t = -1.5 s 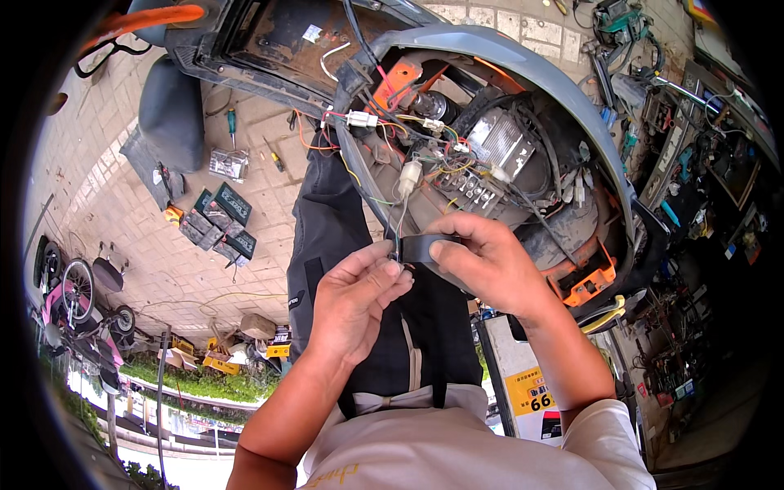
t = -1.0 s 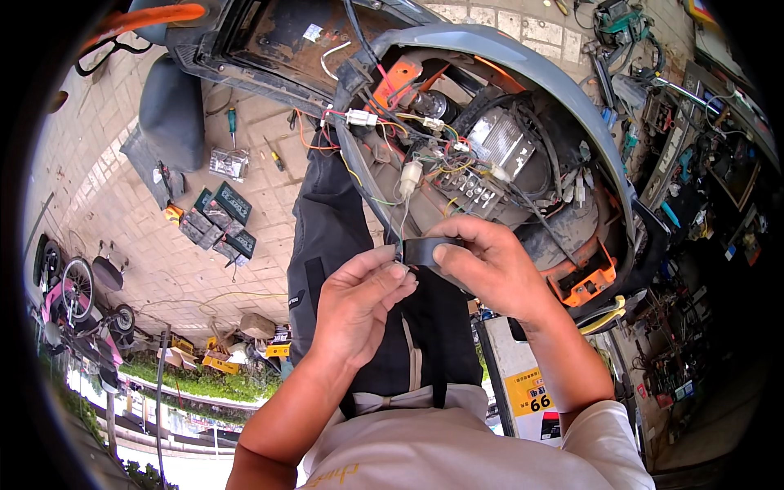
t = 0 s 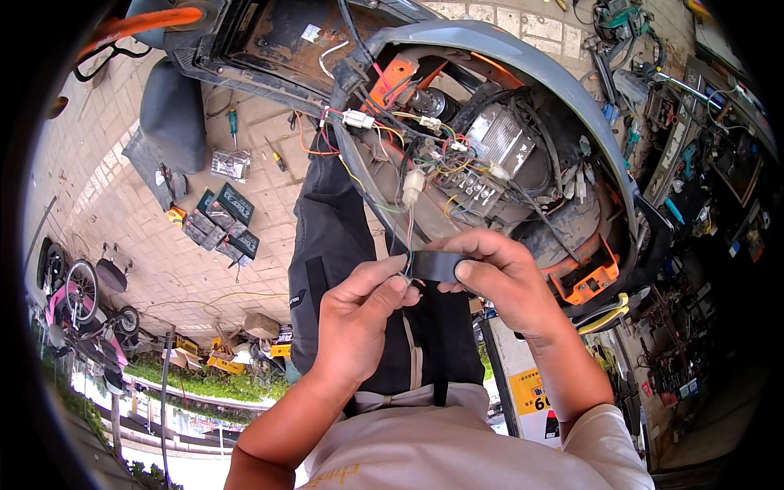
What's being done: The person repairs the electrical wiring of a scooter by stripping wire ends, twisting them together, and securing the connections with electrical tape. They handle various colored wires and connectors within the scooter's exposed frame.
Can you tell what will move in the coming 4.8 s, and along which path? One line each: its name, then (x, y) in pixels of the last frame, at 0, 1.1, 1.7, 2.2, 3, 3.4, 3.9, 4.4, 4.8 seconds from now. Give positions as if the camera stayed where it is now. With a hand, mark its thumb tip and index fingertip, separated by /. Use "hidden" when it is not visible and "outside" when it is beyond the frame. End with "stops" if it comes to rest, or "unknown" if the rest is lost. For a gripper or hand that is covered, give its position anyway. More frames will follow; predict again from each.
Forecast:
black electrical tape roll: (441, 266) (442, 268) (442, 264) (454, 270) (455, 271) (460, 269) (456, 272) (451, 274) (472, 284)
short wire lead with white connectors: (410, 227) (413, 228) (411, 225) (418, 227) (418, 228) (419, 229) (417, 231) (408, 233) (425, 242)
left hand: (397, 282)/(403, 259) (405, 289)/(410, 257) (403, 267)/(409, 261) (417, 265)/(417, 270) (416, 252)/(422, 261) (419, 262)/(425, 264) (421, 267)/(421, 264) (413, 266)/(412, 259) (434, 273)/(441, 275)
right hand: (456, 268)/(439, 254) (462, 267)/(439, 255) (462, 270)/(442, 252) (472, 287)/(457, 258) (471, 293)/(457, 260) (474, 286)/(460, 258) (473, 289)/(459, 261) (472, 287)/(459, 269) (482, 299)/(482, 282)

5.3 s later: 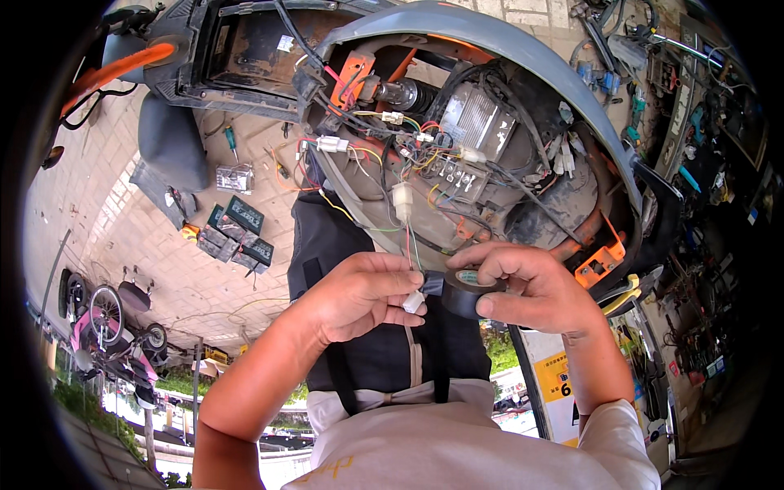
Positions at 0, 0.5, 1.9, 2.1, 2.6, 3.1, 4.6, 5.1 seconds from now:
black electrical tape roll: (470, 292) (469, 293) (460, 295) (458, 292) (458, 291) (457, 287) (429, 288) (497, 359)
short wire lead with white connectors: (409, 245) (407, 247) (403, 245) (404, 245) (403, 242) (403, 245) (395, 240) (382, 215)
left hand: (416, 277)/(424, 280) (423, 281)/(427, 284) (414, 280)/(421, 282) (416, 281)/(420, 282) (407, 276)/(420, 279) (417, 285)/(420, 287) (407, 272)/(408, 279) (382, 246)/(392, 254)
right hand: (477, 310)/(489, 296) (479, 302)/(488, 295) (471, 308)/(478, 301) (470, 306)/(473, 297) (469, 305)/(475, 298) (474, 288)/(470, 288) (417, 316)/(425, 279) (471, 395)/(495, 330)

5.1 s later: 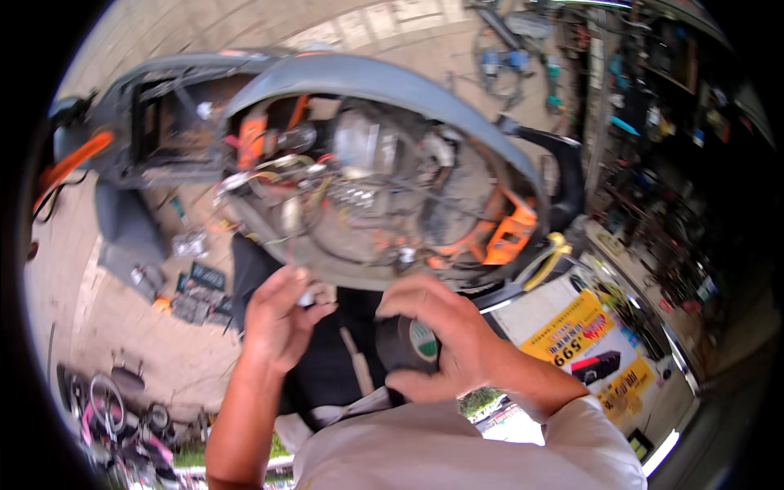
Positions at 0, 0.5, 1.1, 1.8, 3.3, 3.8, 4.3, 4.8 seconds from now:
black electrical tape roll: (408, 343) (588, 252) (587, 243) stops
short wire lead with white connectors: (293, 249) (285, 251) (293, 255) (294, 255) (288, 266) (283, 271) stops
left hand: (300, 274)/(310, 278) (280, 273)/(302, 269) (289, 279)/(302, 284) (309, 289)/(310, 284) (281, 288)/(281, 275) (281, 292)/(277, 279) (278, 290)/(262, 274) (277, 286)/(262, 273)
right hand: (398, 380)/(393, 317) (566, 250)/(602, 238) (522, 275)/(527, 261) (311, 268)/(321, 279) (307, 271)/(290, 269) (304, 279)/(292, 271) (300, 281)/(287, 269) (308, 285)/(292, 268)

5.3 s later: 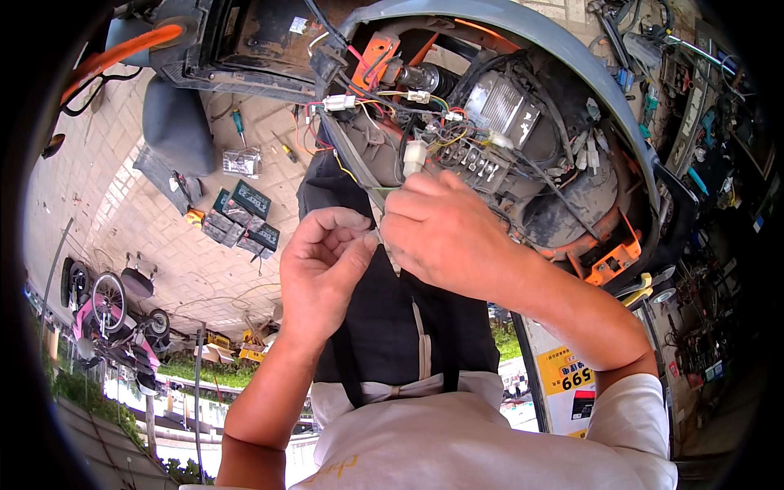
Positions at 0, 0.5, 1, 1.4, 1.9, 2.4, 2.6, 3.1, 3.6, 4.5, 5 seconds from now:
short wire lead with white connectors: (377, 220) (384, 206) (386, 208) (388, 210) (388, 203) (391, 195) (405, 201) (391, 203) (370, 210) (379, 217) (379, 218)
multicolored wire harness with white plugs: (325, 120) (325, 120) (325, 120) (325, 120) (325, 120) (325, 120) (325, 120) (347, 119) (330, 218) (342, 214) (335, 212)
left hand: (372, 243)/(358, 221) (354, 245)/(355, 235) (354, 248)/(362, 237) (364, 255)/(369, 246) (373, 255)/(374, 244) (378, 252)/(379, 243) (396, 258)/(399, 239) (343, 147)/(355, 131) (329, 250)/(333, 257) (346, 264)/(348, 269) (343, 267)/(342, 267)
right hand: (399, 246)/(404, 243) (405, 239)/(406, 226) (394, 264)/(396, 244) (395, 249)/(399, 246) (393, 236)/(400, 241) (414, 163)/(415, 185) (406, 162)/(412, 187) (408, 167)/(406, 185) (351, 250)/(347, 247) (362, 253)/(354, 256) (363, 252)/(356, 264)

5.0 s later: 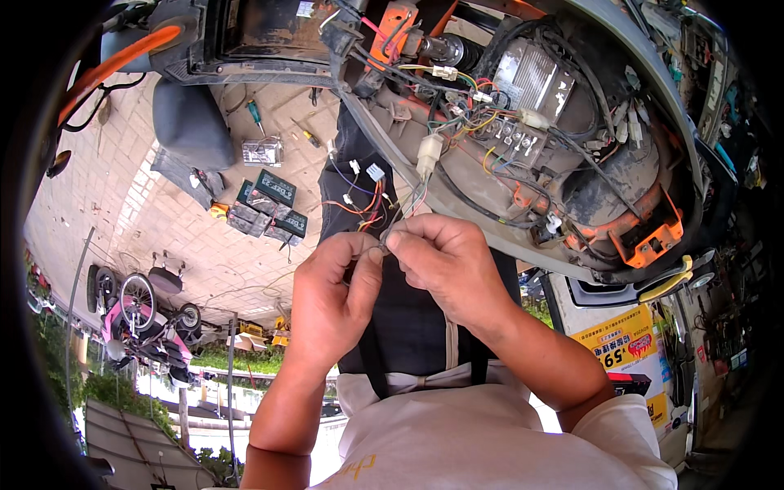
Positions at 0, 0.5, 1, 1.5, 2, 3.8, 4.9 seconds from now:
short wire lead with white connectors: (412, 200) (411, 198) (411, 197) (413, 197) (419, 169) (425, 162) (423, 170)
multicolored wire harness with white plugs: (363, 196) (370, 205) (360, 194) (353, 183) (361, 192) (361, 171) (369, 174)
left hand: (374, 255)/(373, 254) (373, 247)/(376, 251) (372, 250)/(371, 249) (377, 255)/(377, 251) (371, 248)/(369, 248) (375, 226)/(370, 230) (361, 213)/(379, 226)
right hand: (396, 237)/(388, 250) (390, 238)/(383, 242) (388, 240)/(380, 238) (388, 238)/(382, 245) (409, 240)/(406, 227) (412, 224)/(419, 217) (414, 236)/(411, 221)

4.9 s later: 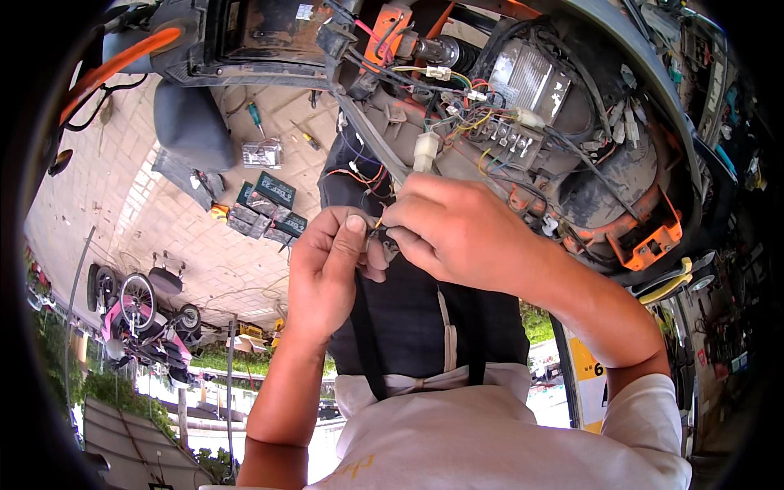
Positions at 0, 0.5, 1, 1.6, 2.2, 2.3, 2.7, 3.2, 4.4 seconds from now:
short wire lead with white connectors: (416, 171) (407, 177) (417, 199) (382, 193) (401, 196) (401, 201) (415, 220) (408, 212) (388, 201)
multicolored wire harness with white plugs: (361, 175) (358, 177) (339, 181) (352, 183) (368, 187) (370, 192) (369, 188) (358, 190) (360, 187)
left hand: (354, 215)/(372, 228) (361, 232)/(362, 224) (374, 255)/(364, 242) (337, 220)/(337, 222) (360, 240)/(370, 253) (361, 244)/(366, 258) (378, 264)/(378, 269) (369, 266)/(376, 269) (356, 244)/(357, 233)
right hand: (407, 238)/(404, 223) (400, 241)/(407, 230) (401, 207)/(410, 208) (362, 249)/(353, 238) (380, 235)/(371, 239) (378, 242)/(373, 244) (397, 263)/(394, 275) (379, 265)/(383, 269) (384, 319)/(414, 319)

